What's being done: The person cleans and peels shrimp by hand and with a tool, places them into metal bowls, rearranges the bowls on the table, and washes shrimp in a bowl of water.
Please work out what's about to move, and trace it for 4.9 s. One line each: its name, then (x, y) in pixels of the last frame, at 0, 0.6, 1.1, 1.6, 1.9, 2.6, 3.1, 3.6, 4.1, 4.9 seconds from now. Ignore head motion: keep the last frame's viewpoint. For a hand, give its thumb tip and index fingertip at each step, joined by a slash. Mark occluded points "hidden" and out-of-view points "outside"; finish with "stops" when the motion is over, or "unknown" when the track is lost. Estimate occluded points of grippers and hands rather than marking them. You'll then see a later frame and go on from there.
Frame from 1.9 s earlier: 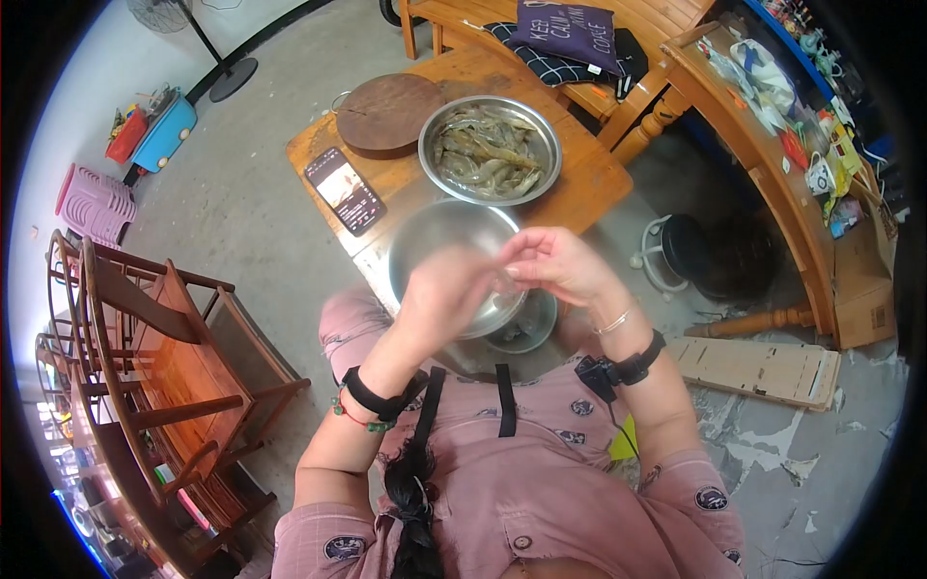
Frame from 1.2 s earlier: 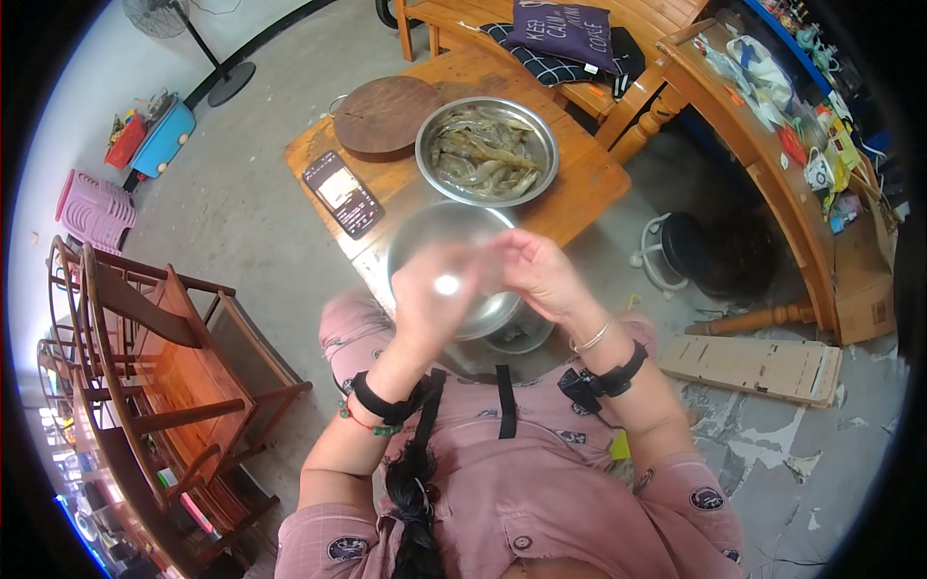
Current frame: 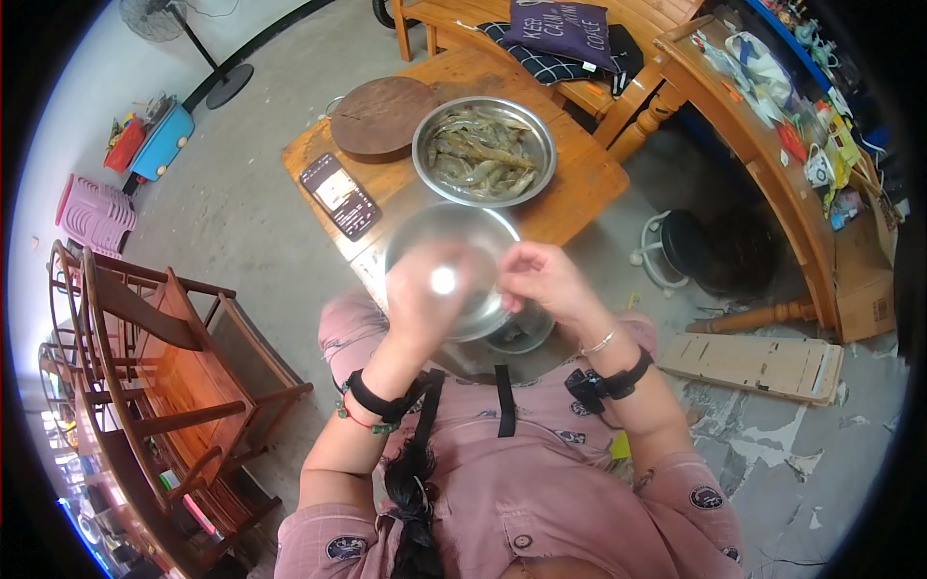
small raw shrimp: (472, 266) (434, 275) hidden hidden hidden hidden hidden hidden hidden hidden
grey raw shrimp: hidden hidden hidden hidden (496, 166) (477, 210) (479, 266) (470, 266) (470, 267) (479, 267)
left hand: (461, 255)/(458, 244) (436, 263)/(432, 260) (450, 232)/(441, 223) (489, 176)/(478, 166) (502, 175)/(494, 168) (468, 206)/(468, 205) (468, 267)/(468, 260) (461, 270)/(456, 265) (459, 257)/(465, 263) (479, 276)/(479, 263)
right hand: (502, 275)/(501, 273) (541, 299)/(548, 297) (541, 306)/(544, 301) (541, 301)/(542, 293) (534, 296)/(538, 293) (559, 276)/(556, 267) (490, 274)/(491, 257) (478, 281)/(481, 272) (480, 280)/(481, 268) (490, 278)/(495, 270)

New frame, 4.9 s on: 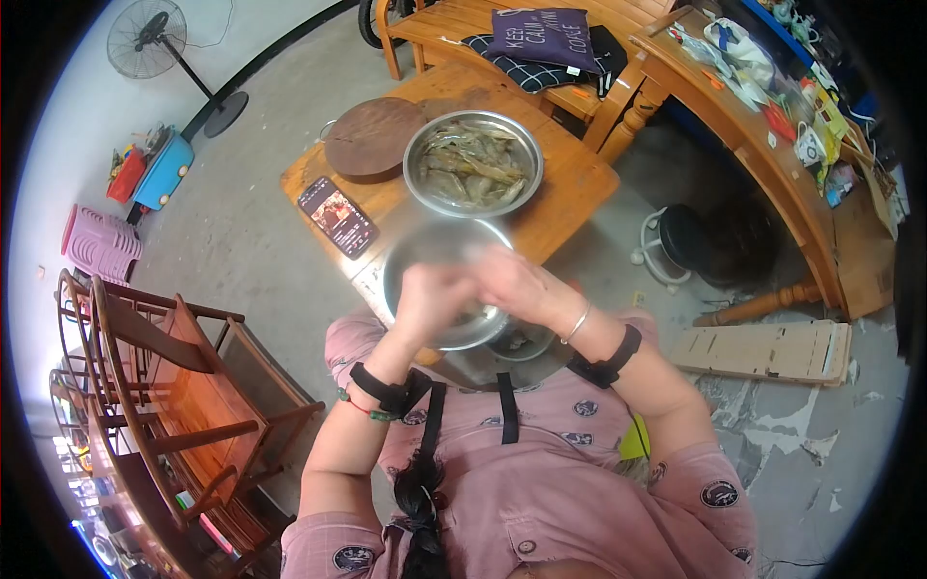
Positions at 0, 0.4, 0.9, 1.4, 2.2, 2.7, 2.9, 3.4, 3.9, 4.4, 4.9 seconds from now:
grey raw shrimp: (471, 275) (470, 270) (488, 272) (515, 280) (451, 273) (445, 286) (454, 281) (459, 282) (456, 282) (456, 277) (468, 277)
left hand: (470, 284)/(470, 272) (458, 264)/(466, 273) (473, 279)/(477, 275) (504, 285)/(508, 273) (450, 264)/(455, 258) (443, 277)/(440, 268) (447, 281)/(445, 272) (459, 279)/(466, 288) (458, 281)/(461, 290) (455, 273)/(461, 278) (463, 278)/(469, 280)
right hand: (482, 285)/(486, 277) (481, 279)/(478, 265) (497, 275)/(498, 276) (524, 264)/(524, 276) (553, 287)/(553, 281) (531, 269)/(530, 255) (485, 287)/(478, 261) (466, 294)/(470, 272) (459, 298)/(464, 274) (466, 288)/(463, 270) (469, 286)/(470, 276)

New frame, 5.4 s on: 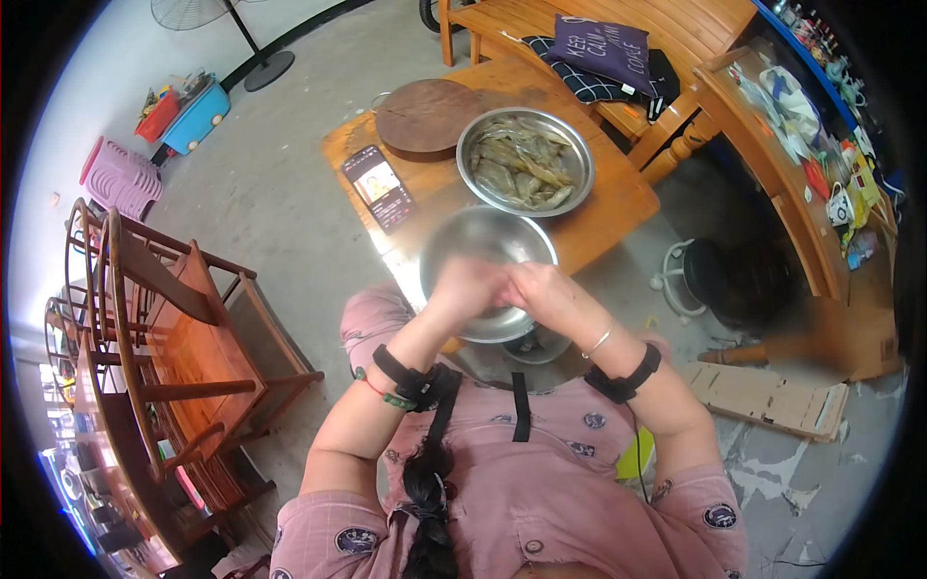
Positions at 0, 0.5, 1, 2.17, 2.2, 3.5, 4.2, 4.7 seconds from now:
right hand: (505, 288)/(516, 282) (511, 280)/(515, 272) (518, 277)/(517, 260) (520, 279)/(522, 272) (521, 278)/(522, 271) (526, 279)/(521, 273) (520, 284)/(519, 272) (524, 276)/(519, 263)

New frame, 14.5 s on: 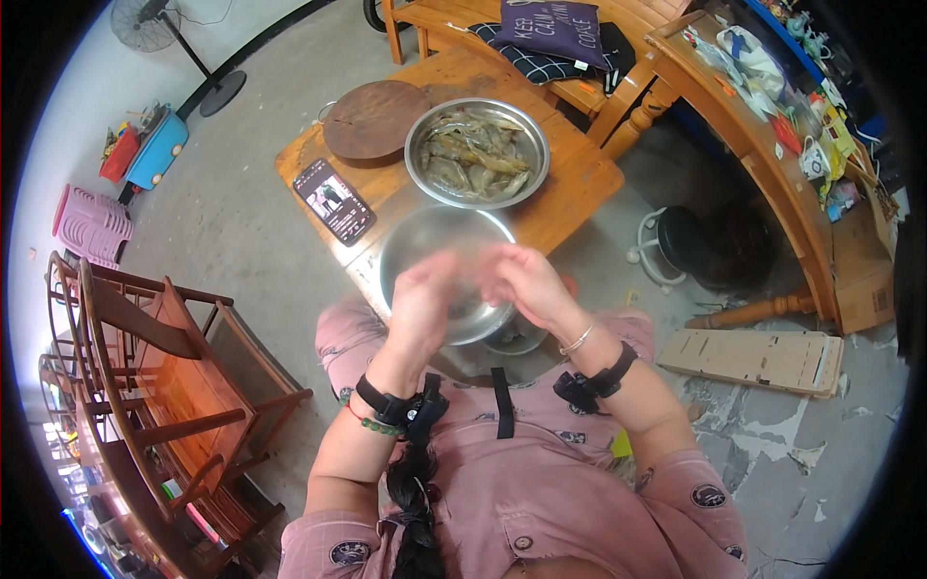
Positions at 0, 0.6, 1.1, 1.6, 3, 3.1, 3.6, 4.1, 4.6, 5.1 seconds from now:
left hand: (447, 251)/(460, 253) (464, 258)/(474, 257) (470, 263)/(477, 267) (473, 264)/(477, 270) (468, 255)/(465, 238) (468, 257)/(464, 239) (459, 253)/(475, 248) (469, 273)/(478, 264) (456, 247)/(466, 241) (461, 253)/(461, 256)
right hand: (491, 260)/(479, 262) (481, 249)/(473, 251) (485, 250)/(478, 249) (493, 246)/(483, 249) (485, 251)/(479, 238) (485, 253)/(479, 239) (494, 258)/(490, 246) (499, 260)/(494, 245) (493, 251)/(483, 251) (485, 254)/(476, 243)

